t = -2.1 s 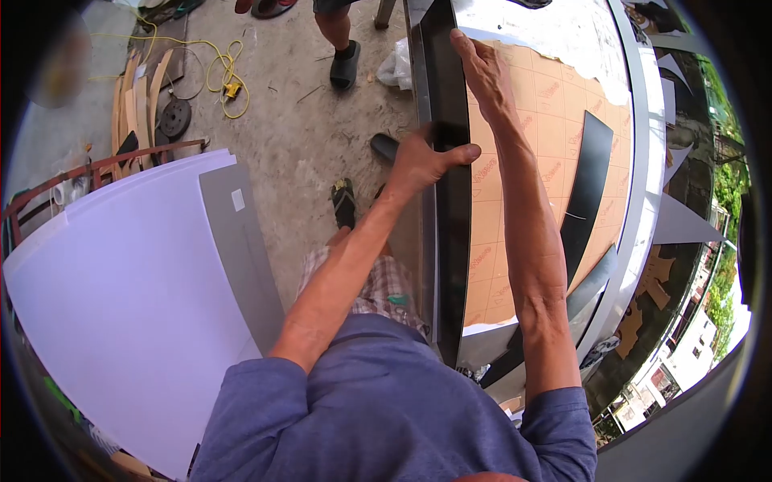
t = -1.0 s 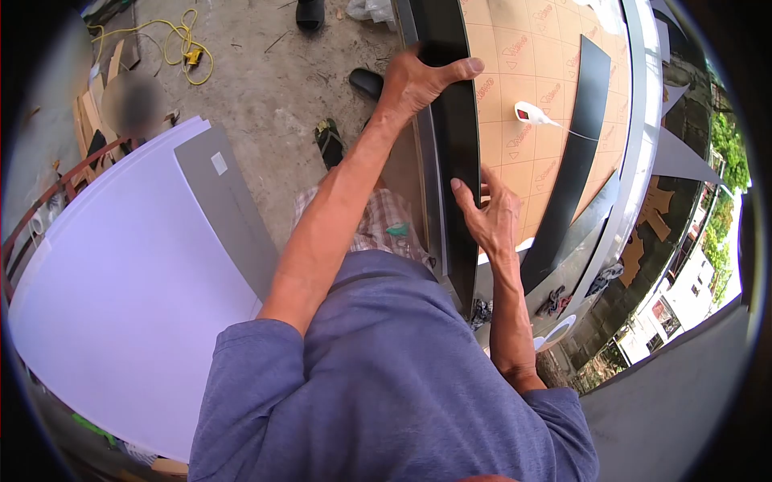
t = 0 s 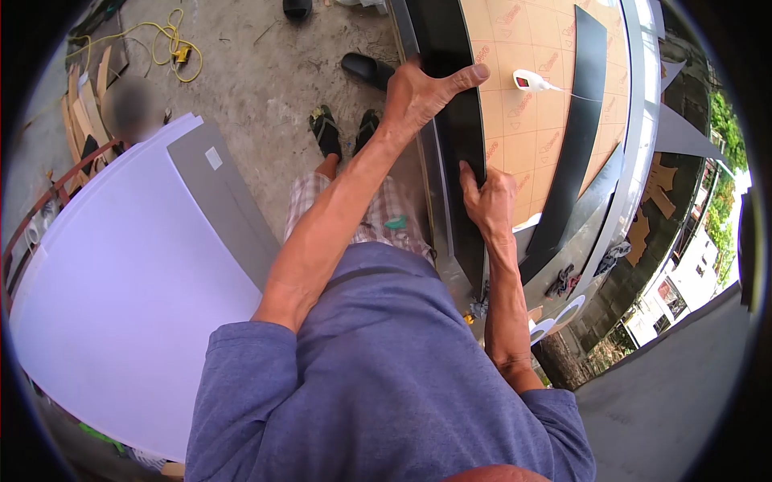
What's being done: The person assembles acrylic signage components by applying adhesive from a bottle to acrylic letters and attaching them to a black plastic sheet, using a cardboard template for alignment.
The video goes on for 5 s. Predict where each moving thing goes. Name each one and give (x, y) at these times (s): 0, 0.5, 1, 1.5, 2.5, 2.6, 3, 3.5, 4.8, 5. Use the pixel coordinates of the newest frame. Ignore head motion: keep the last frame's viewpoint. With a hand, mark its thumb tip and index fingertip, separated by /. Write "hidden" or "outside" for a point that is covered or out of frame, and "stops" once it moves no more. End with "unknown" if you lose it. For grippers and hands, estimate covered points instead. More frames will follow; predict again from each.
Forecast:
long black plastic strip with white backing: (461, 102) (458, 103) (460, 101) (460, 106) (458, 117) (457, 117) (457, 113) (455, 106) stops
left hand: (485, 78)/(450, 62) (486, 87)/(443, 64) (486, 83)/(444, 64) (481, 81)/(450, 66) (484, 77)/(455, 80) (484, 78)/(457, 79) (482, 85)/(453, 76) (481, 80)/(456, 73) (476, 77)/(449, 68) (475, 77)/(448, 68)
right hand: (464, 163)/(471, 170) (464, 165)/(468, 172) (464, 165)/(467, 172) (462, 172)/(466, 175) (466, 243)/(468, 242) (466, 243)/(468, 242) (464, 243)/(466, 243) (460, 243)/(465, 242) (463, 255)/(458, 227) (500, 205)/(487, 190)

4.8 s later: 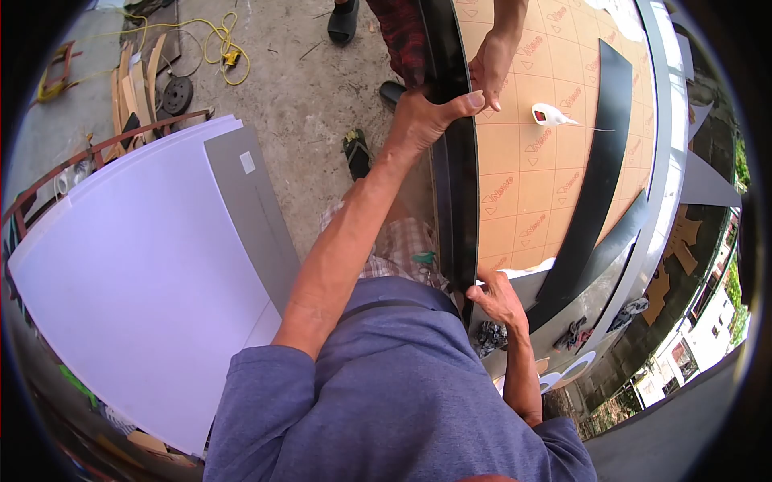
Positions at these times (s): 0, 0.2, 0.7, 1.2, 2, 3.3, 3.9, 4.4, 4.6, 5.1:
long black plastic strip with white backing: (460, 133) (461, 132) (458, 129) (461, 127) (468, 94) (471, 96) stops
small white glue bottle with needle tip: (546, 114) (546, 114) (546, 114) (552, 115) (515, 105) (510, 88) (513, 107) (512, 116) (510, 119) (510, 133)
right hand: (465, 287)/(466, 260) (509, 239)/(500, 225) (535, 144)/(554, 136) (539, 111)/(546, 107) (507, 110)/(516, 98) (504, 93)/(513, 81) (510, 113)/(519, 99) (510, 125)/(517, 110) (509, 129)/(516, 114) (511, 141)/(517, 127)

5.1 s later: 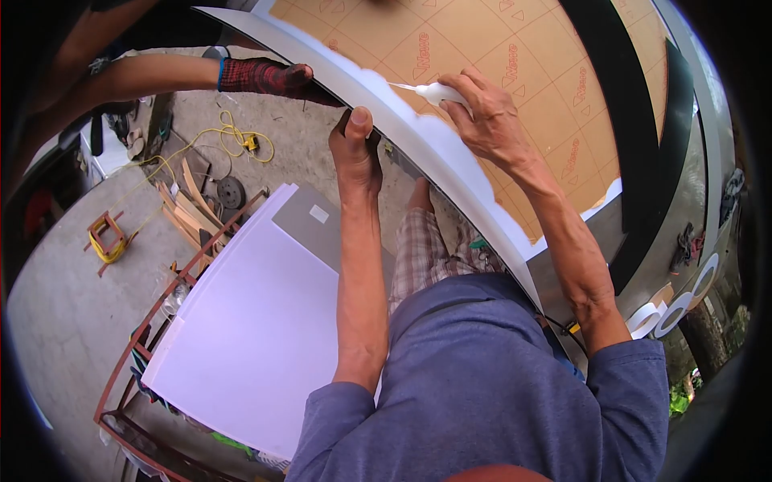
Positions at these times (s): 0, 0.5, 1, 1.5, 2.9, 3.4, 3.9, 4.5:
long black plastic strip with white backing: (367, 108) (367, 111) (371, 112) (372, 113) (391, 141) (401, 161) (408, 160) (414, 168)
small white glue bottle with needle tip: (443, 95) (455, 107) (468, 117) (481, 132) (533, 119) stops
left hand: (359, 110)/(372, 87) (358, 112)/(368, 89) (358, 111)/(368, 90) (357, 112)/(365, 89) (362, 109)/(372, 98) (367, 110)/(379, 107) (372, 111)/(386, 110) (399, 145)/(407, 132)
right hand: (449, 104)/(443, 84) (462, 115)/(458, 96) (473, 125)/(470, 106) (487, 140)/(485, 122) (508, 174)/(499, 166) (423, 176)/(428, 168) (426, 173)/(432, 160) (430, 172)/(440, 167)

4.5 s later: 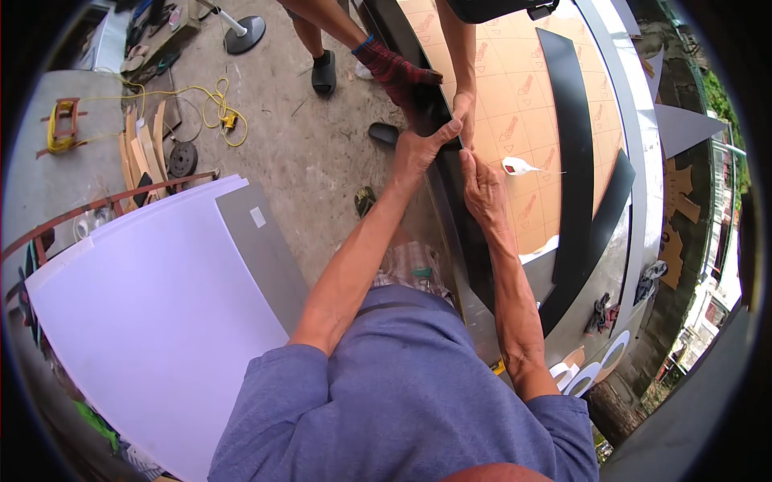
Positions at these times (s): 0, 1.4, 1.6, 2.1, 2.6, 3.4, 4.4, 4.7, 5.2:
long black plastic strip with white backing: (448, 151) (448, 169) (453, 171) (458, 178) (459, 191) (463, 194) (460, 195) (459, 183) (457, 175)
left hand: (458, 124)/(444, 130) (459, 139)/(446, 144) (461, 142)/(450, 148) (464, 137)/(452, 147) (459, 141)/(443, 153) stops
right hand: (465, 152)/(463, 158) (461, 154)/(459, 157) (463, 185)/(465, 187) (479, 277)/(481, 264) (477, 290)/(478, 273) (469, 303)/(473, 290) (470, 289)/(473, 286) stops

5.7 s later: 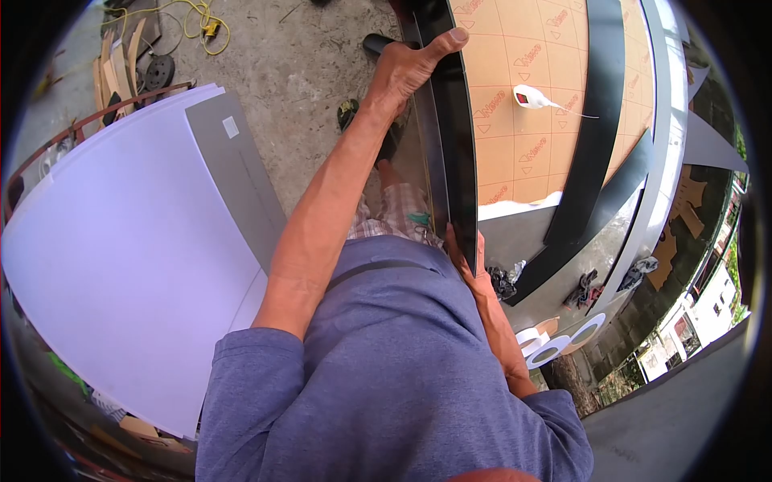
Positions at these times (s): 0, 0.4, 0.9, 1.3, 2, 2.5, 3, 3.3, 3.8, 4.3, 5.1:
long black plastic strip with white backing: (451, 80) (449, 82) (450, 79) (437, 54) (443, 35) (451, 39) stops
small white glue bottle with needle tip: (530, 96) (530, 96) (530, 96) (527, 92) (507, 118) (504, 94) (489, 56) (487, 51) (495, 71) (500, 82) (505, 106)
left hand: (461, 46)/(441, 62) (459, 45)/(434, 74) (459, 40)/(438, 66) (449, 34)/(437, 48) (455, 31)/(438, 40) (458, 32)/(441, 37) (461, 34)/(442, 35) (460, 34)/(439, 34) (458, 30)/(445, 35) stops
right hand: (450, 231)/(451, 226) (450, 231)/(450, 228) (505, 186)/(513, 172) (512, 104)/(534, 95) (503, 125)/(510, 112) (500, 104)/(507, 90) (485, 68)/(492, 53) (483, 61)/(490, 49) (492, 81)/(497, 72) (497, 91)/(502, 79) (500, 115)/(505, 102)

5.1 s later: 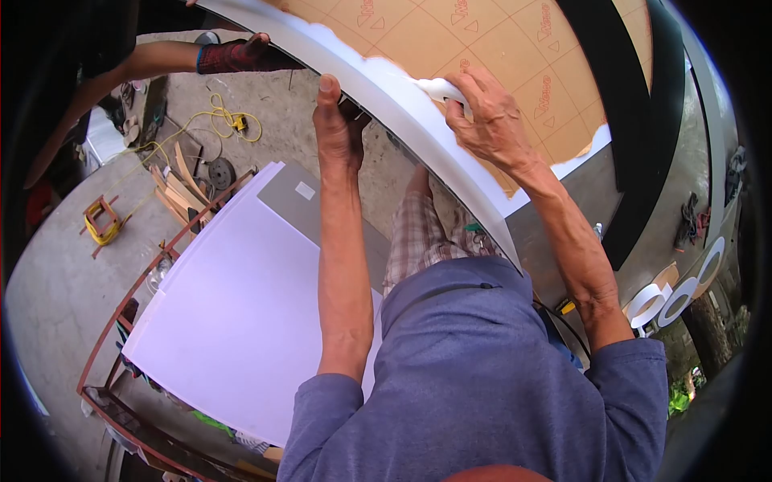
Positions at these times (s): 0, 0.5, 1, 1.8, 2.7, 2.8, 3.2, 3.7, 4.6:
long black plastic strip with white backing: (347, 78) (349, 80) (349, 80) (351, 84) (383, 106) (383, 107) (384, 103) (380, 110) (376, 106)
small white glue bottle with needle tip: (445, 92) (458, 104) (469, 118) (503, 146) (537, 101) (537, 101) (537, 101) (537, 101) hidden
left hand: (323, 79)/(355, 65) (323, 80)/(353, 66) (322, 80)/(351, 67) (321, 82)/(351, 69) (334, 77)/(364, 76) (337, 77)/(368, 82) stops
right hand: (455, 101)/(450, 83) (468, 112)/(462, 92) (477, 126)/(471, 107) (508, 156)/(506, 136) (556, 115)/(563, 107) (555, 136)/(555, 127) (403, 111)/(407, 97) (359, 85)/(373, 68) (298, 65)/(327, 39)

